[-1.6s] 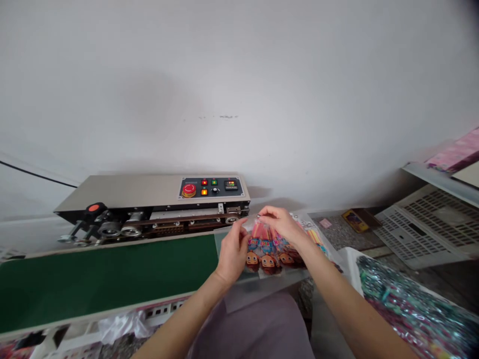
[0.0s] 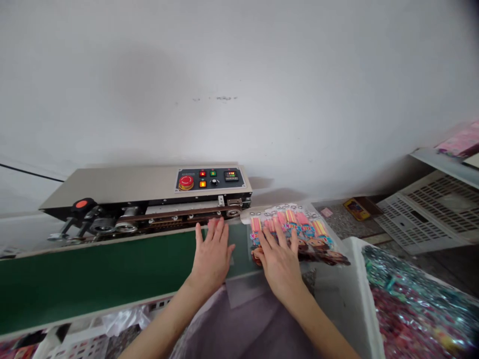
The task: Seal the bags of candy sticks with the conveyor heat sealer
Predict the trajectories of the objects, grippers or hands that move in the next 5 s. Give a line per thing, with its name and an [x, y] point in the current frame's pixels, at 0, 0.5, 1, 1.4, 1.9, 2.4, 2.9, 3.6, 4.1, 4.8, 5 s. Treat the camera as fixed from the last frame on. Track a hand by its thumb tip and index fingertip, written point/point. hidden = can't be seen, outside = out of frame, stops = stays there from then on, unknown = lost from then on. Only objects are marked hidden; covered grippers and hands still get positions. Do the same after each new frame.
bag of candy sticks: [215, 241] [136, 260] [136, 260] hidden hidden hidden hidden hidden hidden hidden hidden
bag of candy sticks: [257, 240] [245, 241] [181, 253] [181, 253] [181, 253] hidden hidden hidden hidden hidden hidden
bag of candy sticks: hidden [269, 241] [268, 243] [271, 248] [266, 246] [253, 243] [199, 245] [199, 245] hidden hidden hidden
bag of candy sticks: hidden hidden hidden hidden [283, 234] [279, 234] [249, 246] [255, 241] [245, 243] [148, 257] [148, 257]
bag of candy sticks: hidden hidden hidden hidden hidden hidden hidden hidden [275, 235] [260, 238] [262, 240]
left hand: [232, 242]/[230, 225] [249, 250]/[250, 230] [259, 251]/[263, 235] [262, 252]/[263, 230] [253, 254]/[261, 228] [261, 252]/[262, 233] [243, 236]/[244, 228] [257, 250]/[262, 232] [247, 248]/[249, 229] [254, 245]/[262, 229] [260, 246]/[262, 226]
right hand: [260, 247]/[256, 235] [270, 246]/[266, 232] [273, 242]/[270, 231] [265, 219]/[260, 217] [282, 209]/[277, 211] [289, 214]/[289, 215] [259, 221]/[258, 223] [261, 213]/[256, 214] [275, 235]/[277, 218] [265, 241]/[265, 227] [269, 241]/[265, 228]

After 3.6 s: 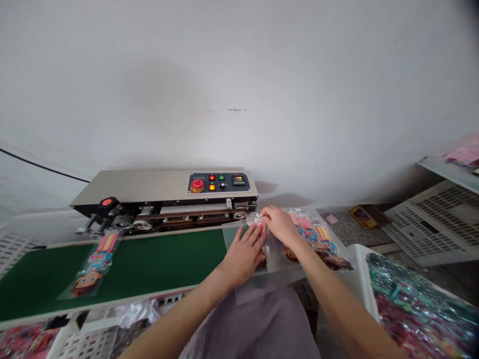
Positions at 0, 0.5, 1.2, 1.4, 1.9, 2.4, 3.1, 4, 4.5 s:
bag of candy sticks: [260, 242] [251, 244] [161, 253] [161, 253] [161, 253] hidden hidden hidden hidden
bag of candy sticks: hidden [280, 237] [265, 240] [266, 242] [259, 243] [248, 243] [154, 256] hidden hidden
bag of candy sticks: hidden hidden hidden hidden [272, 239] [263, 242] [242, 241] [100, 265] [100, 265]
left hand: [262, 251]/[266, 234] [252, 249]/[254, 231] [259, 246]/[266, 231] [265, 248]/[266, 229] [261, 248]/[259, 231] [250, 250]/[253, 234] [246, 250]/[246, 234] [249, 246]/[258, 233] [254, 251]/[260, 236]
right hand: [266, 216]/[261, 217] [279, 238]/[281, 221] [269, 243]/[269, 229] [273, 243]/[269, 231] [274, 244]/[268, 231] [264, 246]/[261, 228] [268, 241]/[274, 227] [260, 248]/[262, 238] [263, 247]/[261, 236]

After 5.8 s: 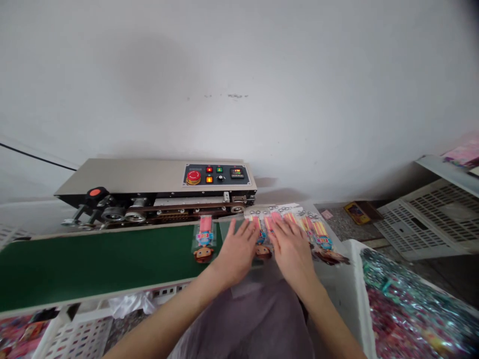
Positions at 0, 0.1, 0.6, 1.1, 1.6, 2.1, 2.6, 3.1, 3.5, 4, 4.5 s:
bag of candy sticks: [260, 238] [257, 239] [221, 235] [143, 247] [143, 247] hidden hidden hidden hidden hidden hidden
bag of candy sticks: hidden [271, 235] [259, 234] [255, 237] [219, 238] [139, 252] [139, 252] hidden hidden hidden hidden
bag of candy sticks: hidden hidden hidden hidden [265, 234] [263, 237] [223, 236] [140, 248] [140, 248] hidden hidden
bag of candy sticks: hidden hidden hidden hidden hidden [277, 236] [251, 238] [238, 237] [187, 243] stops
bag of candy sticks: hidden hidden hidden hidden hidden hidden hidden [254, 234] [255, 237] [207, 240] [207, 240]
bag of candy sticks: hidden hidden hidden hidden hidden hidden hidden [273, 233] [272, 235] [258, 236] [257, 235]
left hand: [254, 245]/[259, 230] [266, 250]/[266, 231] [238, 241]/[240, 226] [258, 245]/[258, 226] [227, 239]/[226, 224] [273, 245]/[273, 226] [236, 241]/[244, 226] [241, 243]/[242, 227] [262, 241]/[262, 224] [248, 239]/[253, 226] [258, 249]/[262, 233]
right hand: [271, 234]/[268, 223] [275, 233]/[274, 223] [253, 236]/[258, 221] [265, 240]/[265, 226] [249, 237]/[252, 223] [281, 241]/[275, 228] [264, 239]/[263, 225] [255, 239]/[254, 223] [277, 237]/[275, 223] [272, 236]/[268, 223] [259, 217]/[250, 214]

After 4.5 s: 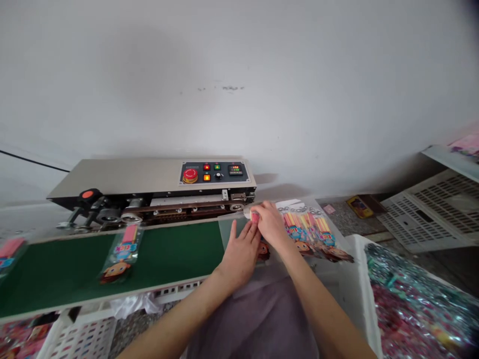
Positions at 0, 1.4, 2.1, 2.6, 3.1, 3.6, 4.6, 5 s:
bag of candy sticks: [258, 233] [217, 236] [101, 256] [101, 256] hidden hidden hidden hidden
bag of candy sticks: hidden [258, 231] [239, 234] [168, 244] [168, 244] hidden hidden hidden
bag of candy sticks: hidden hidden [259, 235] [251, 233] [191, 243] [191, 243] hidden hidden
bag of candy sticks: hidden hidden [269, 233] [270, 232] [258, 237] [215, 234] [48, 254] hidden
bag of candy sticks: hidden hidden hidden hidden [283, 232] [258, 232] [159, 247] [159, 247]
bag of candy sticks: hidden hidden hidden hidden hidden [306, 233] [292, 232] [261, 237]
left hand: [260, 247]/[263, 230] [225, 242]/[226, 227] [247, 250]/[250, 232] [256, 245]/[257, 226] [263, 243]/[264, 227] [241, 241]/[241, 223] [245, 261]/[251, 245] [252, 256]/[257, 239]
right hand: [260, 215]/[251, 212] [257, 228]/[263, 214] [273, 235]/[265, 222] [270, 234]/[266, 218] [284, 237]/[281, 222] [258, 234]/[258, 218] [292, 226]/[300, 214] [275, 223]/[285, 210]

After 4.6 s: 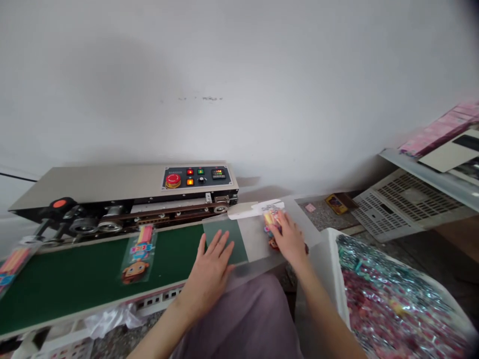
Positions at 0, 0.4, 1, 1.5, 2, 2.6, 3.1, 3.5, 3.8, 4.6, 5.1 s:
bag of candy sticks: [272, 229] [243, 236] [238, 234] [234, 237] [225, 236] [147, 253] [147, 253] [147, 253] hidden hidden hidden
bag of candy sticks: hidden [250, 232] [250, 233] [247, 233] [240, 235] [236, 237] [227, 238] [178, 243] [126, 260] [126, 260] hidden
bag of candy sticks: hidden hidden hidden hidden hidden hidden [255, 230] [246, 234] [247, 237] [233, 235] [173, 248]
bag of candy sticks: hidden hidden hidden hidden hidden hidden hidden hidden hidden [252, 233] [237, 237]
left hand: [229, 260]/[234, 244] [235, 255]/[240, 238] [235, 250]/[248, 231] [244, 242]/[244, 223] [230, 241]/[234, 222] [216, 254]/[221, 241] [237, 247]/[238, 229] [204, 246]/[204, 230] [241, 247]/[243, 231] [232, 245]/[239, 232] [246, 245]/[247, 230]
right hand: [272, 225]/[279, 213] [256, 223]/[266, 210] [258, 232]/[257, 217] [249, 233]/[249, 222] [242, 236]/[241, 222] [248, 221]/[247, 213] [246, 234]/[250, 219] [254, 225]/[257, 214] [252, 232]/[250, 219] [254, 237]/[254, 222] [267, 229]/[268, 218]

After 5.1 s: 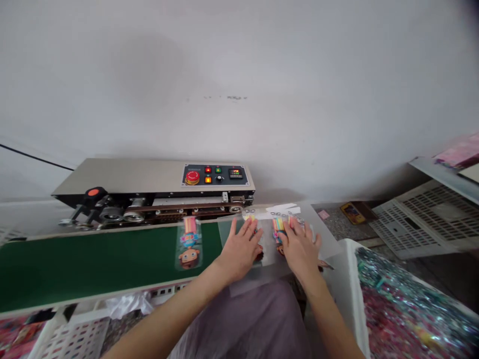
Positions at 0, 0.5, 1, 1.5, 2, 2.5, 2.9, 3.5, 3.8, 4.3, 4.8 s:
bag of candy sticks: [253, 239] [213, 238] [136, 248] [136, 248] hidden hidden hidden hidden hidden hidden hidden
bag of candy sticks: [280, 235] [256, 237] [248, 238] [207, 238] [207, 238] [207, 238] hidden hidden hidden hidden hidden
bag of candy sticks: hidden hidden [263, 240] [256, 239] [247, 237] [198, 239] [198, 239] [198, 239] hidden hidden hidden
bag of candy sticks: hidden hidden hidden hidden [270, 235] [258, 237] [243, 238] [154, 249] [154, 249] [154, 249] hidden
bag of candy sticks: hidden hidden hidden hidden hidden [271, 239] [261, 239] [245, 236] [214, 233] [137, 248] [137, 248]
bag of candy sticks: hidden hidden hidden hidden hidden hidden hidden [261, 230] [256, 232] [235, 237] [163, 242]
bag of candy sticks: hidden hidden hidden hidden hidden hidden hidden hidden [276, 234] [260, 238] [247, 238]
left hand: [260, 248]/[261, 232] [230, 240]/[230, 225] [259, 250]/[261, 231] [247, 239]/[249, 225] [254, 246]/[257, 226] [256, 241]/[255, 225] [246, 244]/[248, 226] [251, 247]/[250, 228] [252, 241]/[248, 223] [241, 243]/[243, 228] [249, 249]/[253, 231]
right hand: [282, 234]/[284, 222] [258, 235]/[257, 223] [272, 240]/[269, 226] [263, 237]/[261, 222] [278, 242]/[273, 228] [276, 240]/[275, 226] [265, 239]/[264, 224] [259, 228]/[261, 216] [273, 231]/[273, 219] [263, 234]/[257, 221] [251, 237]/[246, 224]

